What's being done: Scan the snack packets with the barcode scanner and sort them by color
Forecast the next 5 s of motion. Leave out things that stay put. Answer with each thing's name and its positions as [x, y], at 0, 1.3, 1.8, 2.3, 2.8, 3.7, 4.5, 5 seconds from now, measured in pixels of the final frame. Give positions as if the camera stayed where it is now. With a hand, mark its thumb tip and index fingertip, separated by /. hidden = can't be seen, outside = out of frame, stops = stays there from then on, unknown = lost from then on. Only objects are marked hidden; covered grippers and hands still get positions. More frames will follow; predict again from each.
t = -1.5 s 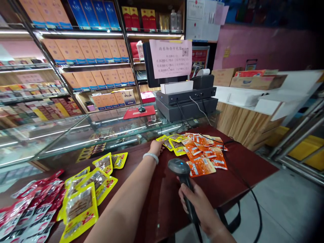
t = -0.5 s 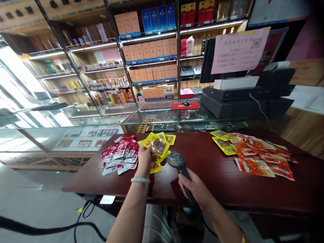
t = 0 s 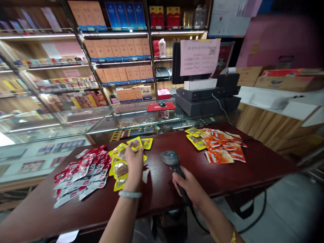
gray handheld barcode scanner: [176, 170] [214, 162] [211, 162] [162, 170] [148, 170] [207, 169] [165, 169] [157, 169]
yellow snack packet: [132, 146] [125, 154] [125, 154] [125, 154] [125, 154] [125, 154] hidden hidden
yellow snack packet: [193, 132] [192, 136] [184, 135] [142, 151] [119, 153] [123, 154] stops
yellow snack packet: [196, 142] [196, 142] [196, 142] [196, 142] [196, 142] [185, 146] [146, 153] [124, 148]
left hand: [142, 148]/[134, 143] [196, 141]/[187, 129] [183, 141]/[175, 129] [140, 161]/[133, 154] [116, 153]/[106, 152] [186, 151]/[178, 147] [146, 162]/[138, 156] [129, 151]/[119, 152]
right hand: [173, 172]/[172, 172] [213, 163]/[206, 163] [210, 163]/[206, 166] [158, 173]/[159, 173] [144, 172]/[147, 171] [204, 170]/[201, 169] [162, 170]/[163, 172] [154, 171]/[156, 173]

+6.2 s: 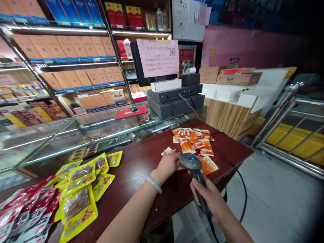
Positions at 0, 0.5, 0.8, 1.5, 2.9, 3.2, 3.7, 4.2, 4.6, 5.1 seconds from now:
gray handheld barcode scanner: [196, 175] [184, 177] [168, 184] [136, 199] [208, 186] [194, 190] [159, 198] [154, 200] [177, 196] [215, 192]
orange snack packet: [170, 155] [152, 166] [147, 169] [123, 179] [123, 158] stops
orange snack packet: hidden [192, 167] [192, 167] [192, 167] [190, 172] [168, 175] [133, 183] [104, 183] [113, 177] [113, 177]
left hand: [182, 162]/[184, 160] [158, 168]/[144, 165] [149, 178]/[139, 169] [122, 193]/[114, 187] [186, 167]/[191, 161] [170, 179]/[162, 167] [140, 187]/[135, 181] [120, 178]/[115, 174] [150, 169]/[145, 158] [208, 170]/[206, 160]
right hand: [192, 177]/[190, 176] [180, 179]/[179, 176] [165, 188]/[166, 186] [130, 206]/[136, 205] [205, 188]/[206, 192] [191, 196]/[190, 193] [154, 207]/[157, 203] [150, 210]/[152, 203] [175, 204]/[175, 199] [213, 200]/[207, 193]

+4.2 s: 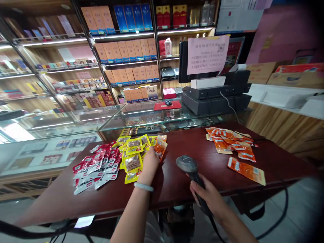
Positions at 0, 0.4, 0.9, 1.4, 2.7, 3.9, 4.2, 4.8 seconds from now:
gray handheld barcode scanner: [192, 175] [216, 179] [260, 189] hidden [246, 174] [248, 180] [236, 180] [195, 178]
orange snack packet: [160, 149] [172, 145] [172, 145] [172, 145] [172, 145] [172, 145] [172, 145] hidden
orange snack packet: [247, 171] [247, 171] [253, 169] [205, 161] [157, 158] stops
orange snack packet: [222, 146] [222, 146] [222, 146] [222, 146] [222, 146] [212, 154] [200, 158] [160, 153]
left hand: [160, 154]/[156, 150] [185, 154]/[181, 144] [248, 171]/[247, 161] [204, 167]/[198, 162] [224, 157]/[224, 146] [214, 156]/[213, 143] [196, 156]/[192, 151] [153, 155]/[148, 148]
right hand: [191, 180]/[189, 179] [216, 183]/[211, 182] [258, 193]/[248, 188] unknown

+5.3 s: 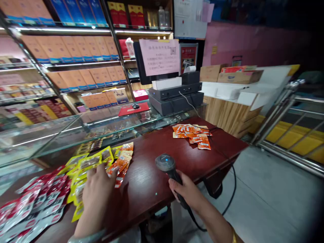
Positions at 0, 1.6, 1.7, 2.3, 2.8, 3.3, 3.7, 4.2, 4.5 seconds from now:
gray handheld barcode scanner: [171, 174] [161, 164] [155, 167] [162, 169] [215, 165] [223, 168] [214, 173] [194, 174] [157, 170]
orange snack packet: hidden [152, 155] [145, 158] [134, 164] stops
orange snack packet: [204, 143] [204, 143] [204, 143] [204, 143] [204, 143] [197, 147] [187, 158] [175, 158] [145, 156]
left hand: [116, 166]/[107, 165] [148, 163]/[145, 165] [144, 164]/[141, 166] [122, 158]/[112, 156] [199, 148]/[200, 145] [204, 160]/[204, 157] [187, 160]/[178, 155] [173, 163]/[167, 158] [144, 162]/[139, 159]
right hand: [170, 178]/[169, 178] [158, 167]/[160, 170] [152, 170]/[154, 172] [160, 173]/[161, 174] [212, 166]/[209, 167] [220, 168]/[216, 168] [212, 174]/[208, 175] [192, 176]/[190, 178] [153, 170]/[155, 173]

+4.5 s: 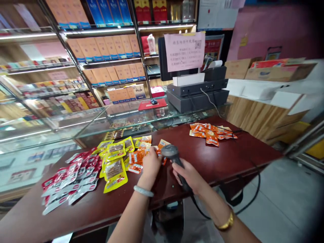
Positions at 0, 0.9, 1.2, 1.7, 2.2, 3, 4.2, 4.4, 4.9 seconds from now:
gray handheld barcode scanner: [175, 163] [210, 147] [215, 145] [205, 147] [198, 140] [199, 133] [205, 131] [205, 131] [202, 133]
orange snack packet: [162, 149] [143, 148] stops
orange snack packet: hidden [197, 127] [191, 128] [184, 136] [184, 137] [185, 131] [168, 131] stops
orange snack packet: hidden hidden hidden hidden hidden hidden [197, 136] [197, 135] [177, 137]
left hand: [160, 154]/[156, 151] [196, 139]/[195, 131] [199, 147]/[195, 138] [185, 139]/[175, 139] [185, 146]/[177, 131] [176, 137]/[177, 131] [200, 146]/[197, 134] [199, 147]/[195, 137] [170, 138]/[172, 133]
right hand: [172, 163]/[173, 165] [207, 144]/[206, 148] [211, 143]/[209, 147] [202, 145]/[202, 150] [195, 138]/[196, 142] [200, 135]/[199, 138] [205, 132]/[203, 135] [204, 132]/[203, 135] [203, 134]/[198, 135]

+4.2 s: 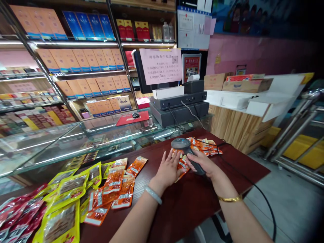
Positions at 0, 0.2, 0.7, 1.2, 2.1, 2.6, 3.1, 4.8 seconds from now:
gray handheld barcode scanner: [187, 153] [187, 152] [185, 154] [183, 157] [183, 158] [183, 158] [187, 155] [232, 203]
orange snack packet: [178, 161] [178, 159] [156, 161] [163, 161] [160, 164] [156, 162] [138, 166] [138, 166]
orange snack packet: [182, 169] [182, 169] [182, 169] [182, 169] [182, 169] [182, 169] [182, 167] [123, 190]
left hand: [185, 169]/[181, 153] [184, 170]/[179, 156] [151, 160]/[154, 153] [160, 162]/[155, 151] [163, 164]/[155, 161] [153, 160]/[147, 159] [184, 169]/[175, 162] [203, 178]/[207, 176]
right hand: [187, 154]/[186, 156] [187, 155]/[186, 156] [185, 157]/[181, 157] [183, 159]/[180, 159] [183, 160]/[179, 160] [184, 162]/[180, 161] [188, 159]/[184, 158] [230, 210]/[223, 203]

